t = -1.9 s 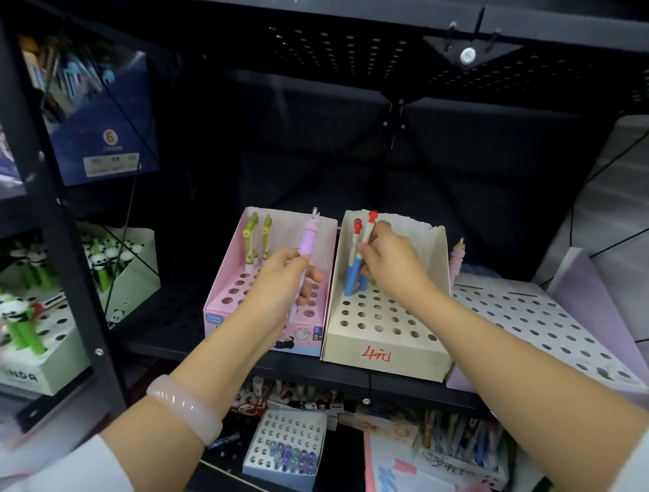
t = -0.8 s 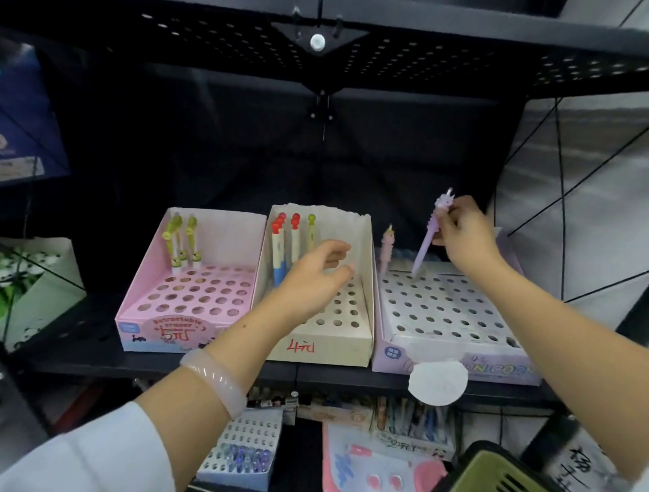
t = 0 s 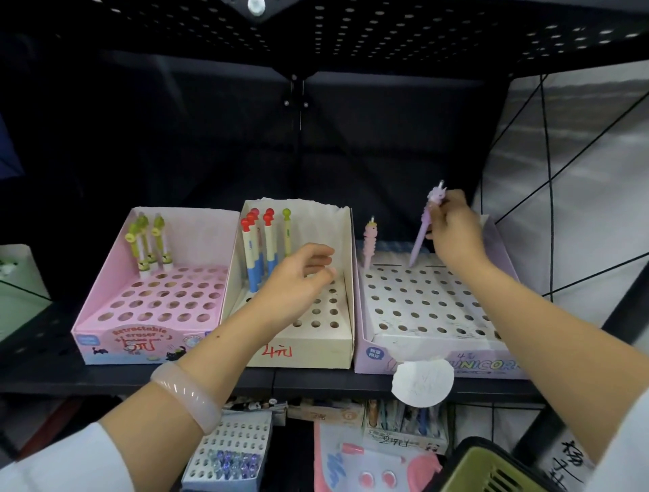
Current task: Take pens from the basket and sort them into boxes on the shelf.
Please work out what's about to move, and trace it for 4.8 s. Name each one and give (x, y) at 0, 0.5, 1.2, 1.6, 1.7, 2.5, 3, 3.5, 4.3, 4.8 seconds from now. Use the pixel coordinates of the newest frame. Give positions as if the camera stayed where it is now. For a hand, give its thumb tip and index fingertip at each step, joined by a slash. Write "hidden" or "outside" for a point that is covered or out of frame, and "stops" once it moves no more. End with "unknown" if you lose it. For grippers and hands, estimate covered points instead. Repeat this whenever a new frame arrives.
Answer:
purple unicorn pen: (426, 223) (418, 241) (411, 248) stops
left hand: (332, 263)/(338, 244) (334, 263)/(341, 243) (395, 343)/(408, 329) outside outside outside outside outside outside outside
right hand: (433, 199)/(434, 203) (422, 223)/(424, 227) (428, 283)/(420, 298) outside outside outside outside outside outside outside

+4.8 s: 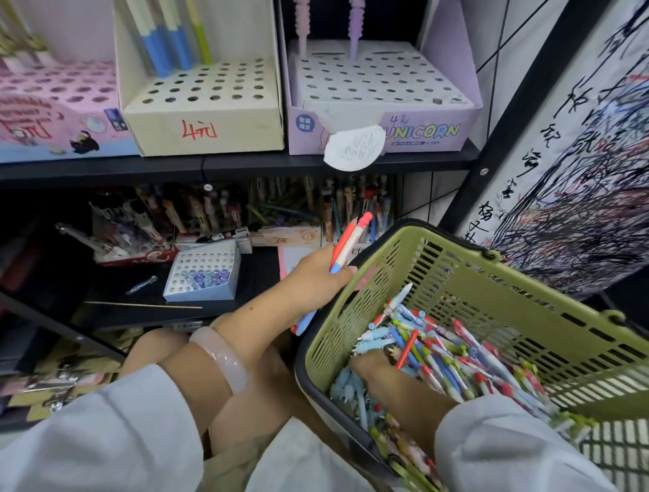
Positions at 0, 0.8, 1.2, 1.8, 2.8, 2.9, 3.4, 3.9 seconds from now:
red and light blue pen: (327, 272) (321, 280) (314, 249) (140, 183) (237, 17) (241, 20) (247, 34) (254, 29)
red-topped white and blue pen: (333, 270) (331, 267) (332, 246) hidden hidden hidden hidden hidden
red-topped white and blue pen: (335, 274) (336, 269) (342, 240) (153, 164) outside (251, 2) (259, 12) (265, 23)
light blue unicorn pen: hidden (406, 382) (424, 308) (298, 123) outside outside (389, 10) (389, 10)
light blue unicorn pen: hidden (385, 372) (387, 272) (168, 126) outside outside outside outside
light blue unicorn pen: hidden (392, 362) (383, 267) (151, 93) outside outside outside outside
left hand: (355, 265)/(342, 271) (348, 259)/(348, 268) (347, 270)/(358, 242) (187, 135)/(201, 167) outside outside outside/(297, 9) outside/(303, 2)
right hand: (352, 363)/(355, 363) (375, 346)/(377, 351) (357, 254)/(357, 260) (251, 11)/(268, 57) outside outside outside outside

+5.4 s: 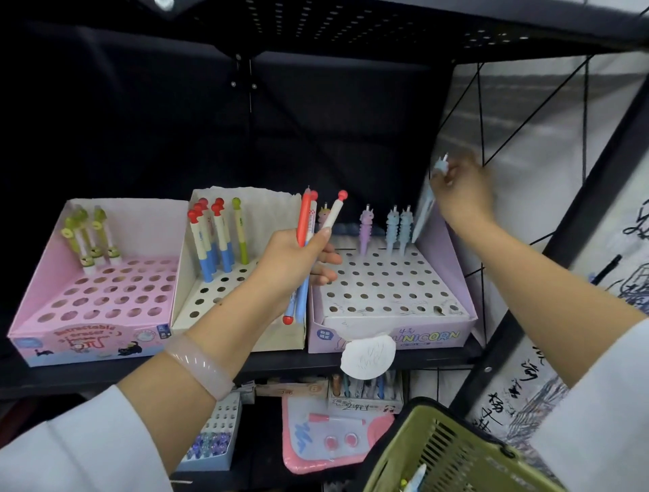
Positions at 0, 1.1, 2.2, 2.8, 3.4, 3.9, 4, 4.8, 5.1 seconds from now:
red and light blue pen: (297, 256) (292, 259) (121, 280) (145, 278) (109, 286) (156, 265) (171, 261) (273, 228) (271, 232)
red-topped white and blue pen: (305, 254) (299, 254) (228, 226) (223, 239) stops
red-topped white and blue pen: (317, 249) (311, 256) (144, 267) (181, 266) (204, 252) stops
light blue unicorn pen: (428, 201) (420, 232) stops
left hand: (327, 227)/(331, 247) (315, 228)/(320, 230) (133, 243)/(146, 251) (163, 239)/(184, 251) (103, 254)/(113, 261) (124, 234)/(151, 246) (143, 235)/(163, 249) (178, 260)/(189, 242) (173, 261)/(184, 247)
right hand: (438, 167)/(443, 168) (405, 193)/(403, 193) (214, 202)/(229, 205) (161, 221)/(159, 235) (189, 226)/(201, 233) (175, 279)/(144, 253) (169, 272)/(145, 250) (261, 221)/(276, 234) (275, 216)/(282, 222)

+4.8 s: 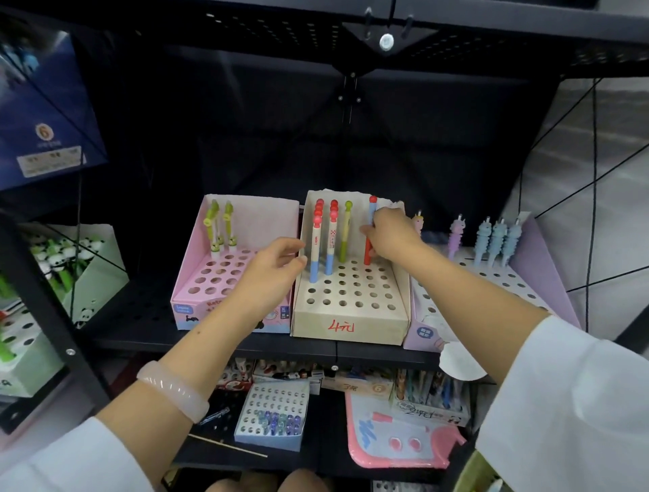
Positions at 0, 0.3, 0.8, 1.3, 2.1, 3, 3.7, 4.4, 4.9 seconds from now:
green and white character pen: hidden hidden hidden hidden outside outside (452, 394) (345, 233) (283, 206)
red and white character pen: hidden hidden hidden hidden outside outside (428, 415) (279, 291) (210, 268)
green ball-topped pen: hidden hidden hidden hidden outside outside (418, 394) (274, 285) (201, 260)
green ball-topped pen: hidden hidden hidden hidden outside (528, 449) (402, 325) (244, 223) (159, 205)
red-topped white and blue pen: hidden hidden hidden hidden hidden (551, 485) (426, 351) (270, 246) (188, 229)
red-topped white and blue pen: hidden hidden hidden hidden outside (548, 455) (429, 322) (258, 223) (171, 206)
red-topped white and blue pen: hidden hidden hidden hidden outside (538, 481) (418, 342) (265, 239) (181, 217)
left hand: (304, 252)/(310, 238) (304, 253)/(315, 241) (468, 470)/(481, 469) outside outside outside/(578, 491) (448, 373)/(454, 377) (284, 254)/(296, 275) (205, 232)/(213, 237)
right hand: (361, 223)/(375, 236) (380, 220)/(384, 226) outside outside outside (569, 414)/(531, 402) (459, 333)/(446, 344) (360, 193)/(363, 194) (287, 171)/(297, 167)

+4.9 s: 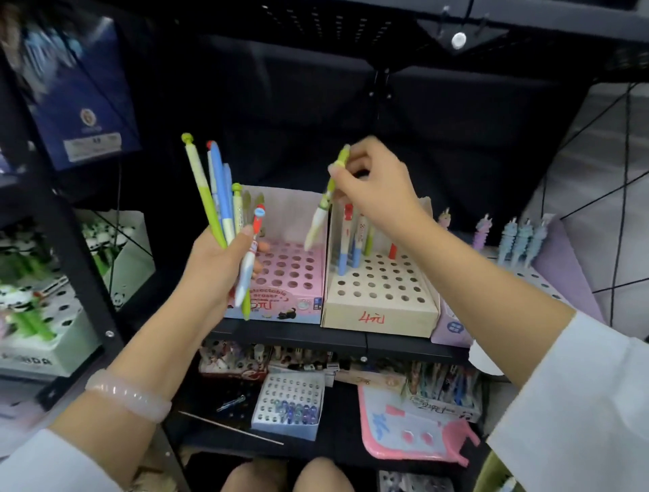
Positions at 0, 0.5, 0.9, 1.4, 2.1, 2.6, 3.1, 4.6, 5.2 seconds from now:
green and white character pen: (327, 199) (260, 217) stops
red and white character pen: (248, 257) (201, 259) (206, 262) (300, 204) (275, 210) (275, 215) stops
green ball-topped pen: (241, 249) (180, 252) (177, 250) (239, 261) (203, 257) (213, 258) (288, 173) (402, 210) (402, 210)
green ball-topped pen: (205, 193) (149, 200) (155, 199) (208, 197) (179, 199) (191, 198) (185, 196) (296, 203) (294, 205)
red-topped white and blue pen: (230, 218) (175, 221) (179, 219) (238, 232) (207, 237) (217, 237) (217, 234) (328, 245) (332, 255)
red-topped white and blue pen: (216, 195) (160, 199) (166, 198) (224, 197) (205, 204) (211, 203) (215, 206) (328, 217) (329, 217)
red-topped white and blue pen: (224, 206) (171, 212) (176, 212) (233, 212) (192, 210) (204, 214) (198, 211) (303, 234) (308, 235)
left hand: (246, 222)/(253, 226) (196, 227)/(202, 228) (201, 229)/(208, 229) (254, 229)/(258, 229) (221, 236)/(231, 237) (232, 234)/(241, 240) (226, 235)/(235, 239) (320, 244)/(333, 247) (330, 235)/(349, 248)
right hand: (331, 164)/(341, 161) (261, 199)/(268, 193) (248, 192)/(255, 195) (319, 156)/(318, 161) (273, 179)/(280, 182) (245, 199)/(245, 216) (307, 132)/(309, 147) (380, 183)/(382, 213) (354, 239)/(342, 224)

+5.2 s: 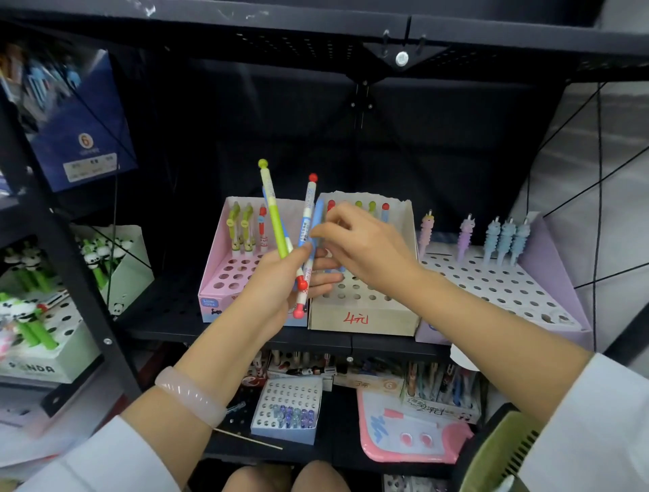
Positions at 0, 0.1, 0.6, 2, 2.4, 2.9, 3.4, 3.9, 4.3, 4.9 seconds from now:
green ball-topped pen: (274, 213) (281, 213) (289, 219) (271, 219) (260, 222) (248, 227) (259, 216) (282, 235) (289, 226) (320, 212)
red-topped white and blue pen: (308, 259) (313, 264) (338, 267) (336, 253) stops
red-topped white and blue pen: (305, 223) (311, 225) (316, 230) (302, 230) (339, 219) (327, 253) stops
red-topped white and blue pen: (288, 241) (293, 243) (298, 251) (281, 235) (277, 238) (272, 244) (315, 239) (363, 231) (350, 246) (352, 235)
left hand: (309, 240)/(328, 252) (314, 244)/(332, 254) (318, 251)/(333, 264) (294, 251)/(301, 257) (285, 252)/(301, 259) (271, 257)/(277, 261) (286, 248)/(303, 262) (294, 259)/(288, 283) (280, 261)/(290, 277) (329, 239)/(334, 260)
right hand: (333, 243)/(320, 229) (335, 250)/(322, 237) (334, 253)/(335, 250) (336, 234)/(342, 228) (343, 201)/(342, 210) (321, 255)/(333, 253) (329, 232)/(323, 224) (354, 239)/(355, 243) (336, 268)/(344, 269) (355, 215)/(348, 216)

